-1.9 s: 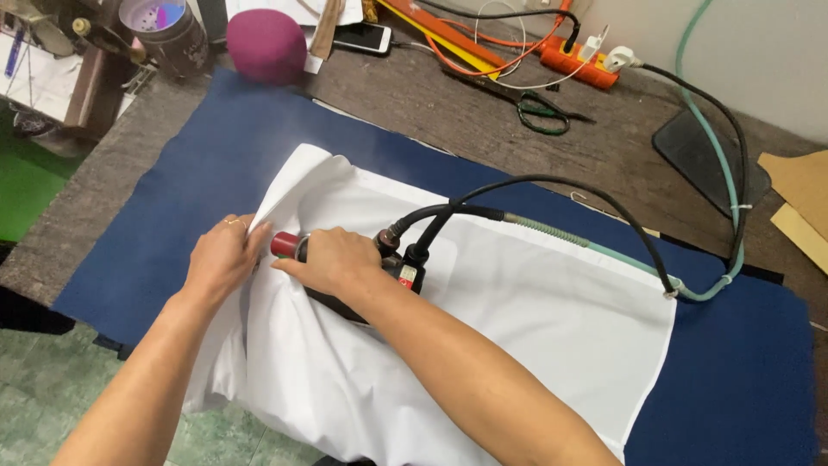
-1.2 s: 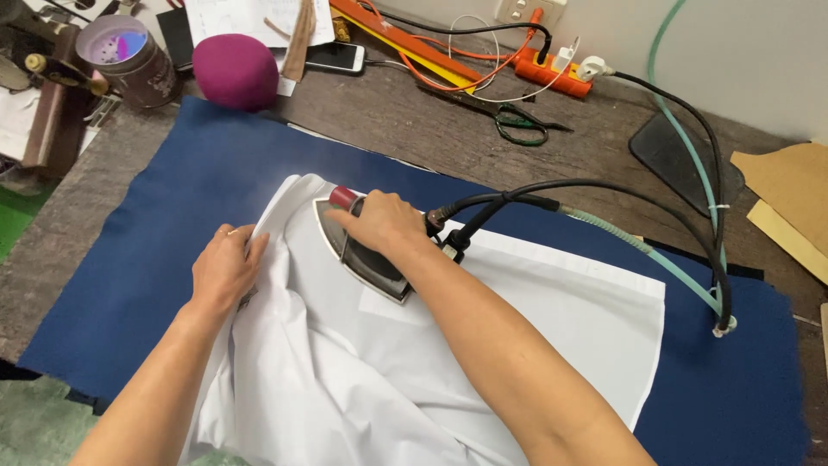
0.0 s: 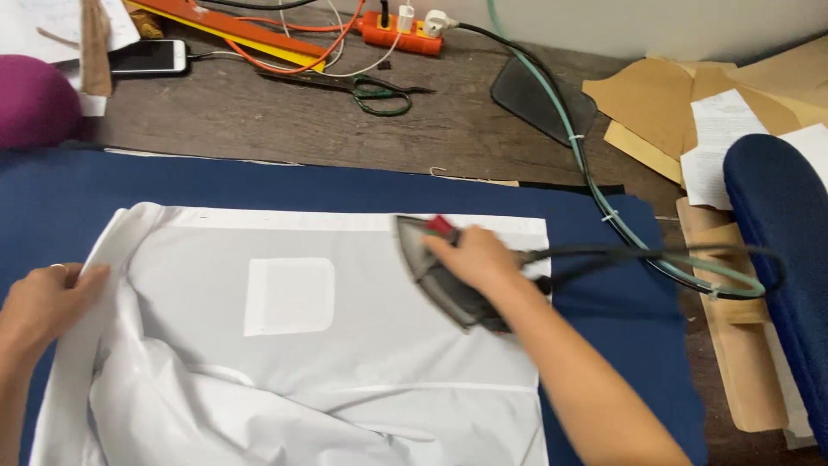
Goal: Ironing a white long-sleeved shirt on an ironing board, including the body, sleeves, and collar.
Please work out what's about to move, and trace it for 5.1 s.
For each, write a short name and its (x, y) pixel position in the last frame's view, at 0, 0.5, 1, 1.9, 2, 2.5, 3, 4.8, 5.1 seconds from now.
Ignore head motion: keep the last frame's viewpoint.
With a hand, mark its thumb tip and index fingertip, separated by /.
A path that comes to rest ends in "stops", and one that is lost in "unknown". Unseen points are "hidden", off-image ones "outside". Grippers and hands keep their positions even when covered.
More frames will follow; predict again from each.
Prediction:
steam iron: (459, 278) (636, 339) stops
white long-sleeved shirt: (298, 343) (289, 339) (287, 377) outside outside hidden outside (161, 404) (183, 353)
left hand: (102, 270)/(92, 284) (94, 278)/(88, 293) outside unknown
right hand: (423, 238)/(455, 258) (621, 280)/(652, 323) (591, 237)/(602, 227) unknown

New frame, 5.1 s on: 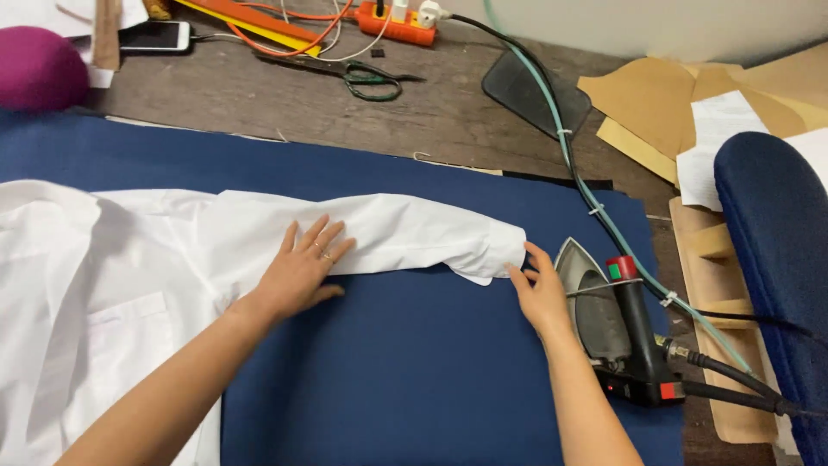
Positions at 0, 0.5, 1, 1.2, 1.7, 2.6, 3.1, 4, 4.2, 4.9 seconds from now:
steam iron: (618, 330) (618, 330) (606, 326) (594, 321) (487, 336) (478, 249) (477, 233) (490, 334) (534, 330) (498, 174)
white long-sleeved shirt: (155, 298) (107, 306) (120, 306) (123, 304) (119, 295) (119, 294) (116, 291) (86, 325) (85, 326) (52, 358)
left hand: (338, 293)/(350, 243) (206, 286)/(225, 244) (387, 290)/(384, 288) (386, 283)/(379, 287) (383, 280)/(380, 281) (397, 196)/(391, 196) (382, 204)/(374, 206) (385, 277)/(382, 277) (374, 280)/(375, 283) (372, 379)/(370, 377)
right hand: (508, 267)/(525, 245) (528, 263)/(529, 242) (618, 280)/(610, 305) (595, 277)/(606, 312) (451, 331)/(489, 337) (444, 235)/(482, 244) (446, 209)/(481, 230) (461, 351)/(499, 344) (510, 338)/(535, 334) (480, 122)/(503, 152)

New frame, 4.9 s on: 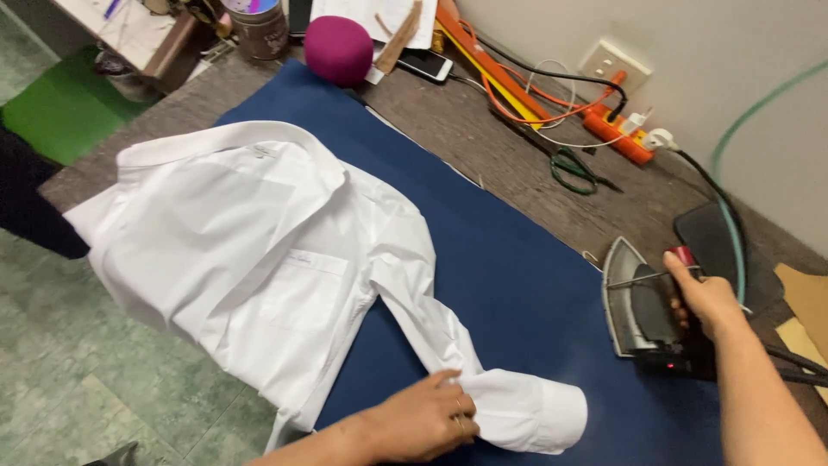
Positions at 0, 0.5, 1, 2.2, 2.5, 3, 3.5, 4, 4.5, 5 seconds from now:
white long-sleeved shirt: (265, 265) (291, 266) (306, 249) (346, 253) (351, 260) (325, 254) (335, 271) (319, 270) (321, 255) (317, 268)
left hand: (475, 435)/(470, 430) (299, 151)/(277, 181) (332, 127)/(309, 169) (245, 138)/(254, 140) (336, 156)/(310, 138) (334, 335)/(381, 303) (359, 285)/(368, 267) (370, 204)/(357, 194) (459, 362)/(482, 329) (404, 208)/(403, 199)
right hand: (664, 256)/(673, 294) (602, 375)/(593, 400) outside outside outside outside (650, 465)/(672, 459) (570, 414)/(597, 387) (471, 354)/(490, 322) (614, 413)/(624, 395)

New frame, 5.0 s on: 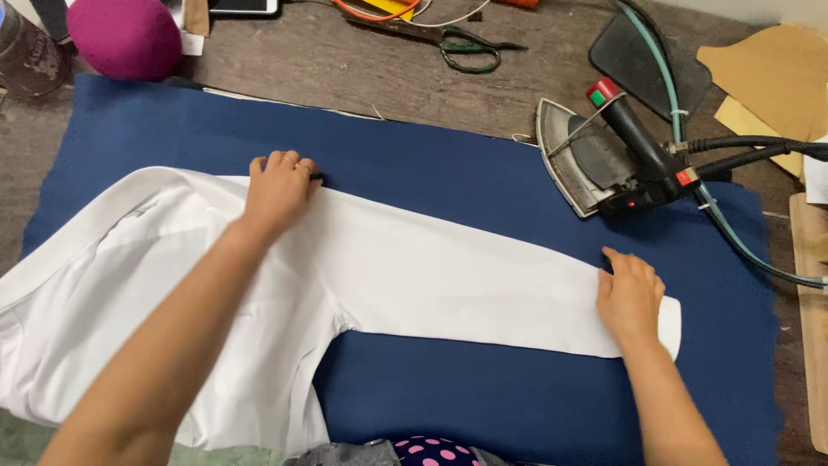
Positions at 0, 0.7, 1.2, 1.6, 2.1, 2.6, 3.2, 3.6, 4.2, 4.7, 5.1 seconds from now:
steam iron: (605, 155) (605, 155) (605, 155) (605, 155) (605, 155) (602, 162) (558, 303) (472, 275) (416, 272) (457, 303) (432, 311)
white long-sleeved shirt: (259, 298) (257, 298) (257, 298) (257, 298) (257, 298) (254, 298) (234, 293) (234, 293) (225, 293) (221, 298) (223, 301)
left hand: (316, 185)/(311, 176) (444, 319)/(438, 269) (356, 244)/(332, 205) (341, 203)/(325, 165) (331, 219)/(322, 177) (284, 188)/(262, 166) (407, 266)/(397, 219) (327, 220)/(315, 190) (277, 207)/(272, 199) (277, 220)/(269, 201) (281, 214)/(272, 200)
right hand: (603, 273)/(605, 252) (503, 304)/(514, 267) (495, 295)/(507, 258) (464, 283)/(475, 246) (613, 185)/(663, 141) (584, 110)/(604, 142) (525, 280)/(561, 309) (427, 250)/(467, 275) (364, 262)/(416, 264) (408, 307)/(455, 308) (384, 338)/(432, 315)

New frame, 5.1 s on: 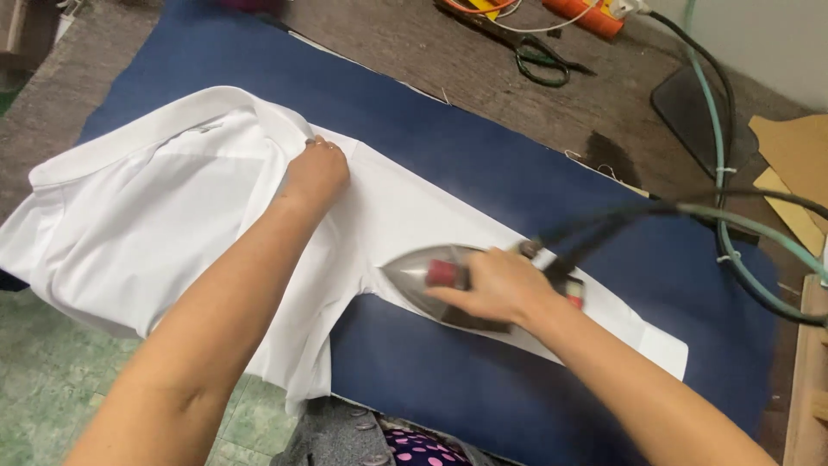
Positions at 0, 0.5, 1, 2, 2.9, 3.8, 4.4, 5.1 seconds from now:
steam iron: (466, 285) (567, 307) (407, 193) (297, 42) (555, 158) (359, 163) (583, 215) (698, 181)
white long-sleeved shirt: (259, 233) (260, 244) (257, 235) (241, 216) (277, 249) (270, 249) (273, 244) (288, 245)
left hand: (333, 166)/(326, 151) (331, 171)/(332, 144) (270, 114)/(261, 98) (239, 133)/(240, 98) (245, 117)/(208, 83) (312, 191)/(316, 129) (244, 109)/(215, 81) (213, 122)/(201, 120)
right hand: (423, 294)/(466, 288) (549, 286)/(581, 318) (390, 171)/(431, 199) (319, 91)/(359, 85) (551, 141)/(580, 179) (344, 166)/(380, 189) (569, 187)/(586, 222) (680, 233)/(675, 241)

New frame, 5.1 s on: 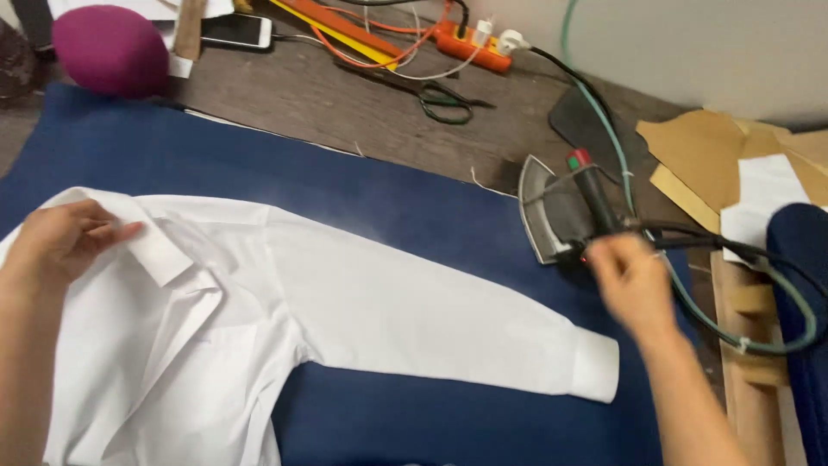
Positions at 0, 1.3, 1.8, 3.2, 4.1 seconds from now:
white long-sleeved shirt: (226, 324) (227, 297) (236, 287) (250, 291) (250, 291)
right hand: (595, 250)/(594, 256) (708, 330)/(711, 333) (602, 394)/(591, 377) (519, 336)/(532, 304) (580, 189)/(591, 192)

